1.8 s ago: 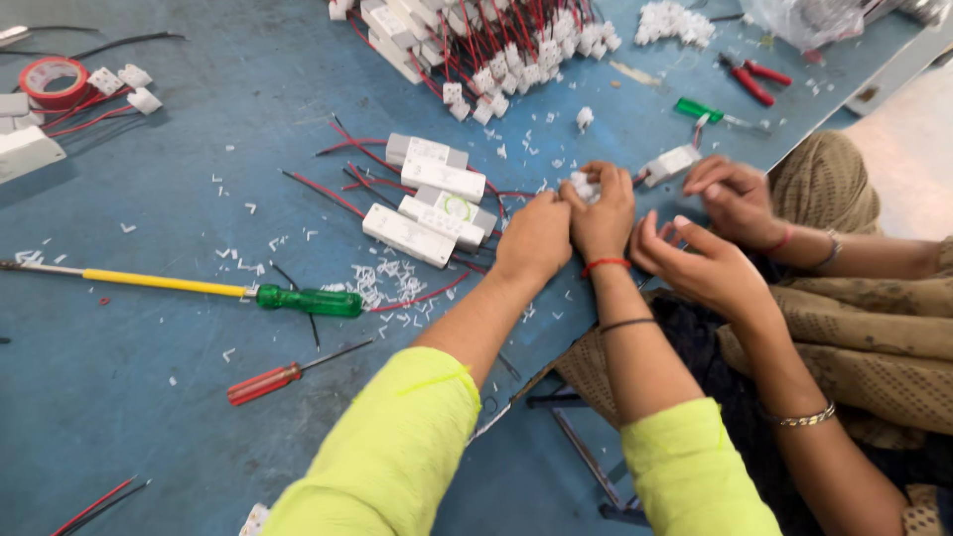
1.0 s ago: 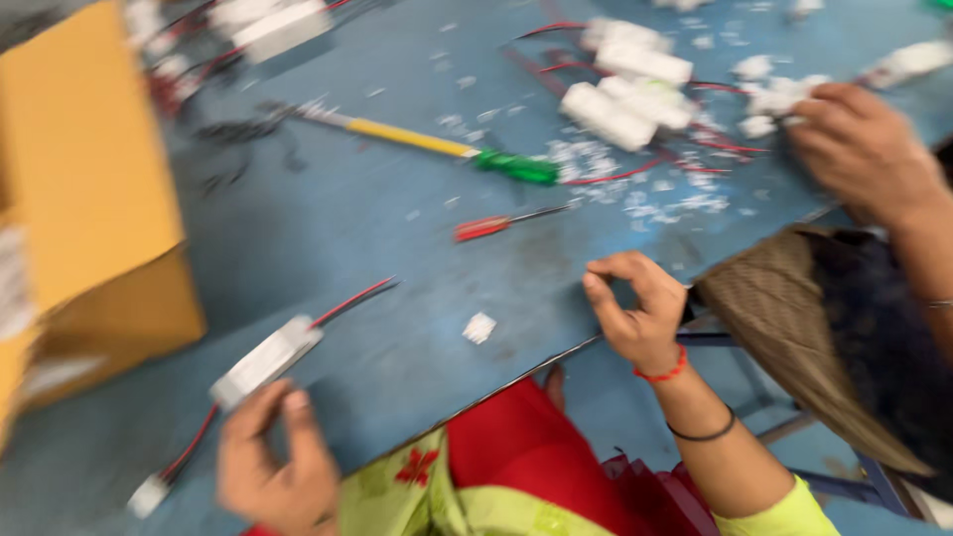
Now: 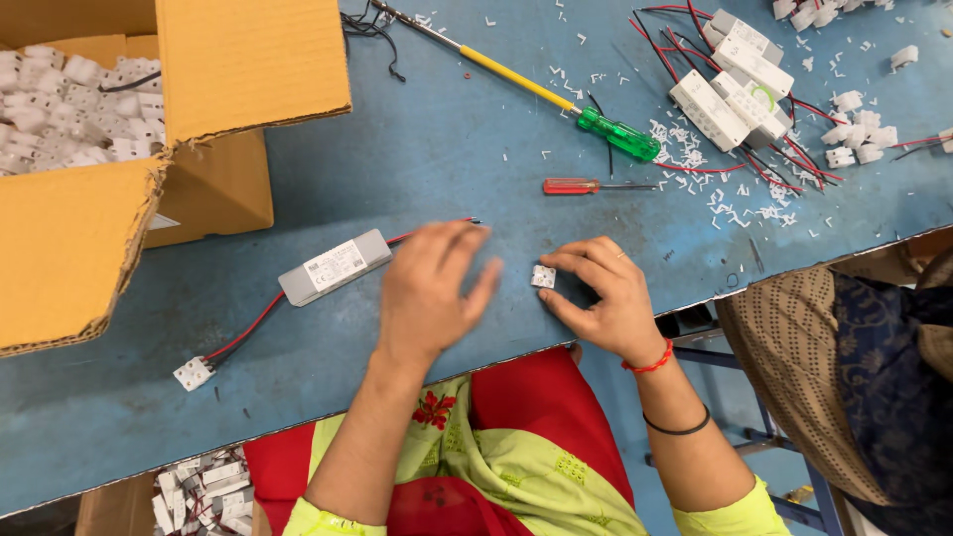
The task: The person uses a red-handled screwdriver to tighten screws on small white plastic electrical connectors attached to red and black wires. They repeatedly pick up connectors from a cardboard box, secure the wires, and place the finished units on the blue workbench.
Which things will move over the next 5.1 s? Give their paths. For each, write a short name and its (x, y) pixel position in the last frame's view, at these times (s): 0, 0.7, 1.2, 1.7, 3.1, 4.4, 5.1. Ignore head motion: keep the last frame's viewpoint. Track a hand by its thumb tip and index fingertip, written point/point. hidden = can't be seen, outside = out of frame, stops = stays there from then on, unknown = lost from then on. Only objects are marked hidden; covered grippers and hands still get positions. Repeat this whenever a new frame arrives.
small red-handled screwdriver: (597, 186) (595, 193) (622, 213) (598, 282) (587, 274) (645, 245) (582, 269)
grey LED driver with red and black wires: (335, 266) (335, 266) (325, 283) (357, 267) (381, 267) (384, 271) (374, 265)
left hand: (492, 263)/(476, 227) (426, 253)/(409, 231) (430, 263)/(424, 259) (466, 243)/(482, 214) (513, 280)/(511, 269) (516, 282)/(512, 264) (504, 276)/(499, 262)
right hand: (546, 293)/(546, 260) (595, 213)/(603, 180) (615, 222)/(622, 189) (573, 285)/(577, 253) (557, 280)/(552, 258) (657, 246)/(686, 201) (544, 290)/(549, 246)

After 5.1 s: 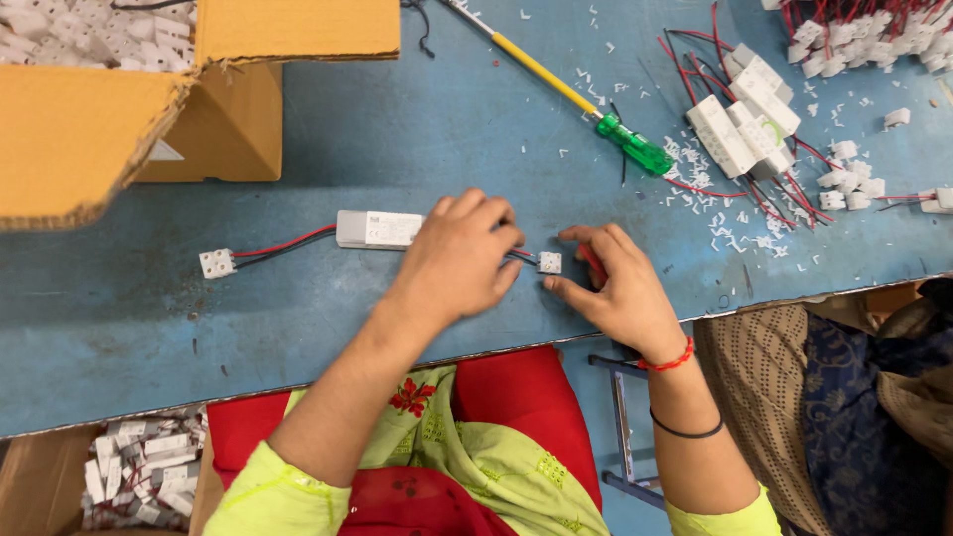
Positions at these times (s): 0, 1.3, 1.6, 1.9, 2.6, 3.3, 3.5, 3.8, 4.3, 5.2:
left hand: (517, 262)/(513, 247) (529, 271)/(530, 241) (549, 279)/(552, 207) (530, 276)/(546, 213) (516, 285)/(515, 267) (528, 268)/(523, 259) (529, 268)/(524, 262) (528, 271)/(524, 262) (529, 271)/(525, 264) (550, 290)/(562, 219)
right hand: (554, 282)/(566, 238) (554, 278)/(560, 251) (558, 277)/(559, 248) (557, 280)/(563, 255) stops

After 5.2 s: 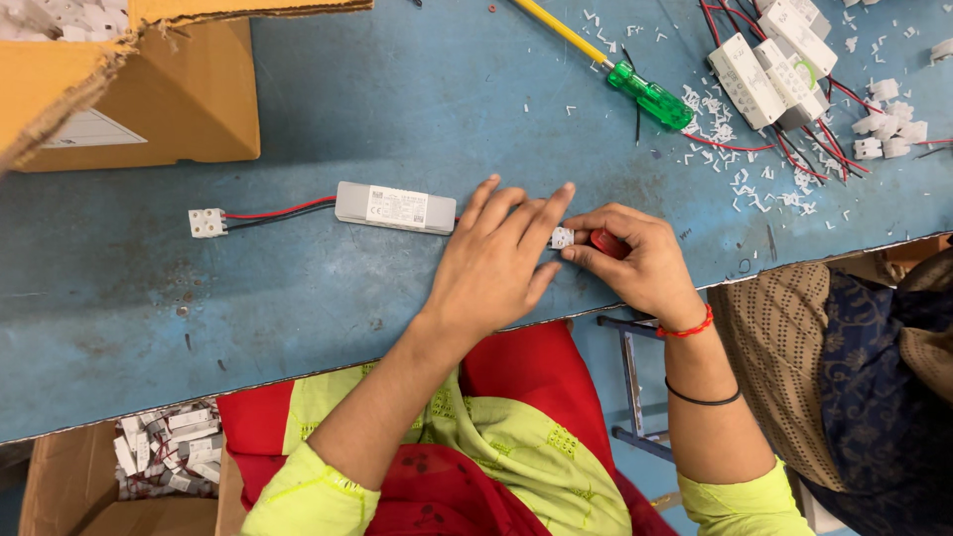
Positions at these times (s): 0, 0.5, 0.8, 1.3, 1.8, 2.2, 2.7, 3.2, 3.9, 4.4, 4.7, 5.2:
small red-handled screwdriver: (609, 243) (620, 228) (687, 247) (682, 248) (651, 232) (633, 230) (617, 233) (604, 231) (600, 228) (597, 233) (602, 230) (608, 231)
left hand: (553, 267)/(566, 189) (556, 252)/(571, 182) (556, 256)/(570, 187) (555, 254)/(574, 191) (555, 255)/(575, 189) (555, 254)/(571, 190) (555, 254)/(570, 191) (553, 255)/(567, 195) (553, 257)/(560, 204) (554, 258)/(559, 206) stops
right hand: (570, 254)/(571, 229) (617, 230)/(606, 190) (725, 225)/(740, 219) (688, 253)/(743, 214) (658, 240)/(721, 200) (641, 237)/(694, 194) (623, 243)/(662, 197) (609, 227)/(632, 182) (608, 225)/(634, 185) (614, 239)/(628, 204) (618, 232)/(631, 187) (606, 233)/(638, 198)

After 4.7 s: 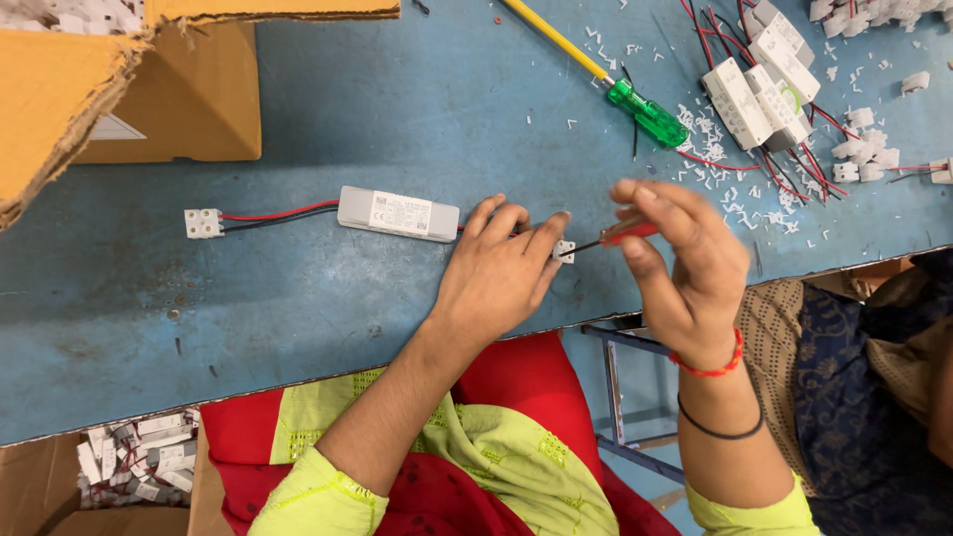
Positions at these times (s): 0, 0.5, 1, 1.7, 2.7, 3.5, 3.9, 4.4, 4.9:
left hand: (556, 265)/(563, 215) (556, 262)/(564, 220) (558, 261)/(566, 219) (557, 260)/(567, 220) (558, 262)/(566, 220) (556, 263)/(564, 221) (555, 262)/(564, 223) (561, 270)/(554, 243) (567, 262)/(556, 240)
right hand: (623, 240)/(639, 197) (611, 241)/(644, 208) (643, 250)/(653, 207) (607, 233)/(638, 193) (628, 247)/(649, 197) (611, 241)/(644, 201) (626, 236)/(633, 209) (611, 245)/(627, 216) (611, 221)/(658, 192)

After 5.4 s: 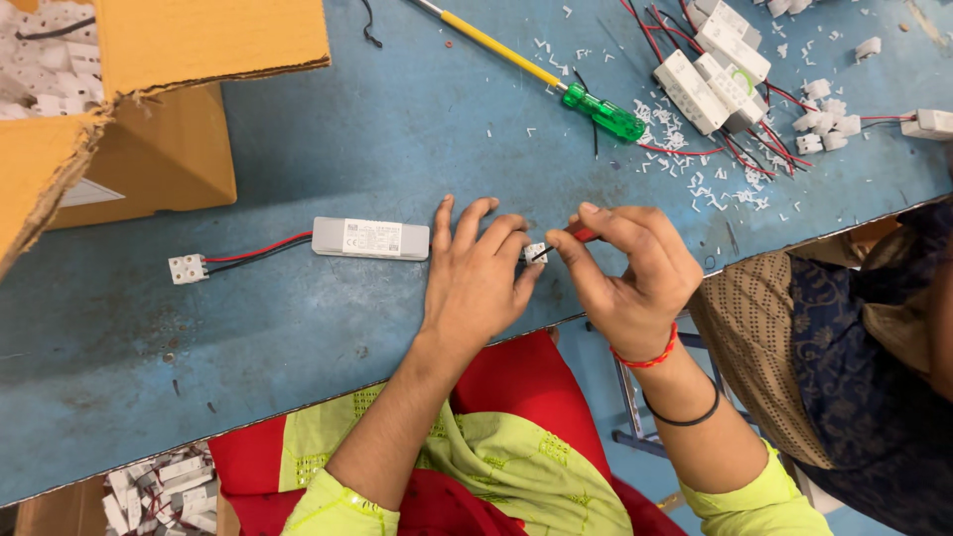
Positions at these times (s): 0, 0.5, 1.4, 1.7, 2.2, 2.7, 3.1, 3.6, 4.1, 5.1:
small red-handled screwdriver: (572, 238) (588, 250) (548, 253) (549, 254) (550, 254) (552, 254) (553, 256) (538, 256) (562, 261) (620, 202)
left hand: (539, 270)/(529, 242) (535, 263)/(534, 248) (536, 269)/(530, 243) (537, 268)/(532, 257) (523, 272)/(530, 246) (531, 269)/(529, 243) (533, 274)/(529, 246) (532, 273)/(521, 246) (534, 276)/(532, 247) (516, 278)/(513, 264)
right hand: (556, 235)/(590, 215) (561, 309)/(570, 284) (632, 175)/(598, 216) (584, 190)/(566, 237) (539, 295)/(580, 287) (636, 185)/(620, 240) (590, 167)/(562, 175) (539, 183)/(509, 183) (648, 209)/(631, 201) (538, 285)/(552, 241)

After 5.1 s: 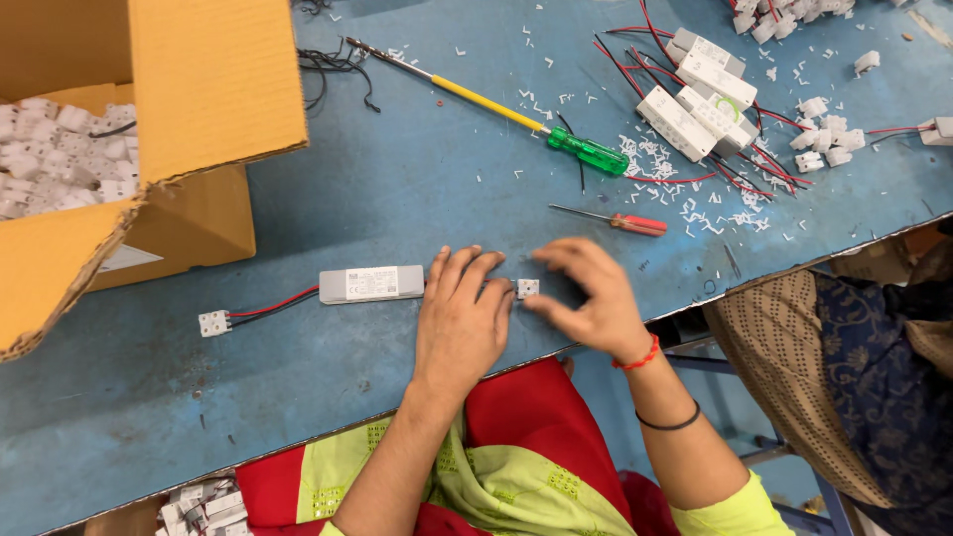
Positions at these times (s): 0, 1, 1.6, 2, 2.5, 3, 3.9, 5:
small red-handled screwdriver: (612, 220) (612, 220) (612, 220) (612, 220) (603, 227) (588, 270) (553, 281) hidden
grey LED driver with red and black wires: (371, 283) (356, 284) stops
left hand: (507, 297)/(503, 284) (498, 282)/(494, 275) (497, 283)/(494, 278) (491, 279)/(489, 267) (513, 307)/(505, 270) (515, 312)/(506, 289) (515, 311)/(506, 288) (525, 317)/(515, 290)
right hand: (530, 303)/(540, 261) (535, 289)/(526, 261) (536, 287)/(522, 261) (528, 297)/(528, 270) (615, 245)/(621, 227) (624, 270)/(638, 233) (570, 274)/(590, 247) (541, 304)/(526, 308)

